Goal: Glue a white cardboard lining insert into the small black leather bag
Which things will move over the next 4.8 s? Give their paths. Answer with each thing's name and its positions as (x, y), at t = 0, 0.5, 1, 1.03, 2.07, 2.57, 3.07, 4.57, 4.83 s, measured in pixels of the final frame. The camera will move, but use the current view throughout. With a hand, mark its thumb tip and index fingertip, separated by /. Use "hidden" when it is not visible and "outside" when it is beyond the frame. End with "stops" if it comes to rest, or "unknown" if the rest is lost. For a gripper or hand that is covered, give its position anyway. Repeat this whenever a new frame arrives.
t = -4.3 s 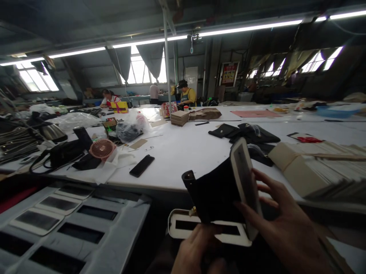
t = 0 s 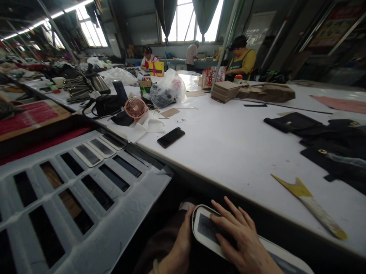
white oblong lining insert with dark center strip: (252, 248) (253, 250) (252, 251) (252, 253) (255, 252) (256, 252) (255, 250) (263, 261) (246, 246)
small black leather bag: (201, 253) (199, 253) (198, 254) (197, 256) (198, 254) (199, 256) (199, 253) outside outside
right hand: (221, 234)/(208, 217) (210, 231)/(203, 212) (209, 234)/(196, 215) (208, 234)/(196, 214) (209, 230)/(201, 209) (209, 231)/(202, 209) (206, 233)/(200, 210) (205, 226)/(206, 199) (210, 233)/(206, 194)

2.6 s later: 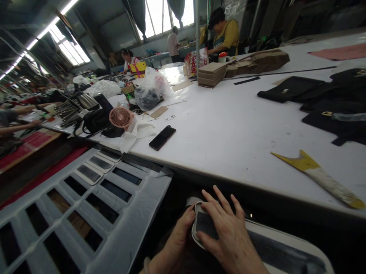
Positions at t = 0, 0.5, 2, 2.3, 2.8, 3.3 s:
white oblong lining insert with dark center strip: (259, 244) (258, 241) (267, 253) (247, 239) (257, 241) (245, 233)
small black leather bag: (199, 257) (199, 254) outside outside outside outside
left hand: (192, 211)/(202, 204) (194, 209)/(206, 206) (198, 217)/(204, 202) (198, 213)/(197, 201) (267, 260)/(301, 265) outside
right hand: (208, 229)/(198, 208) (206, 231)/(197, 209) (203, 225)/(202, 195) (203, 234)/(195, 193) (338, 264)/(308, 258) (310, 250)/(284, 239)

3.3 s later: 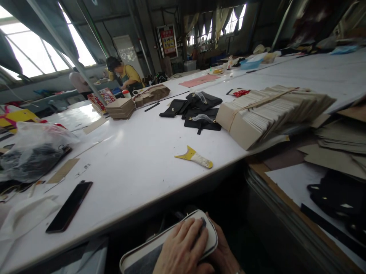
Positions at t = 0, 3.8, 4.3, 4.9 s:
white oblong lining insert with dark center strip: (166, 247) (198, 224) (157, 248) (158, 251)
small black leather bag: (209, 263) hidden outside (197, 273)
left hand: (215, 269)/(209, 231) (196, 245)/(210, 243) (191, 262)/(203, 249) (197, 258)/(203, 244)
right hand: (205, 214)/(195, 220) (208, 233)/(203, 232) (205, 228)/(203, 225) (207, 218)/(200, 214)

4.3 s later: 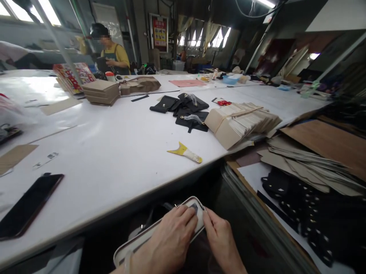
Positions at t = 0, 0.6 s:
right hand: (202, 211)/(195, 211) (203, 203)/(195, 201)

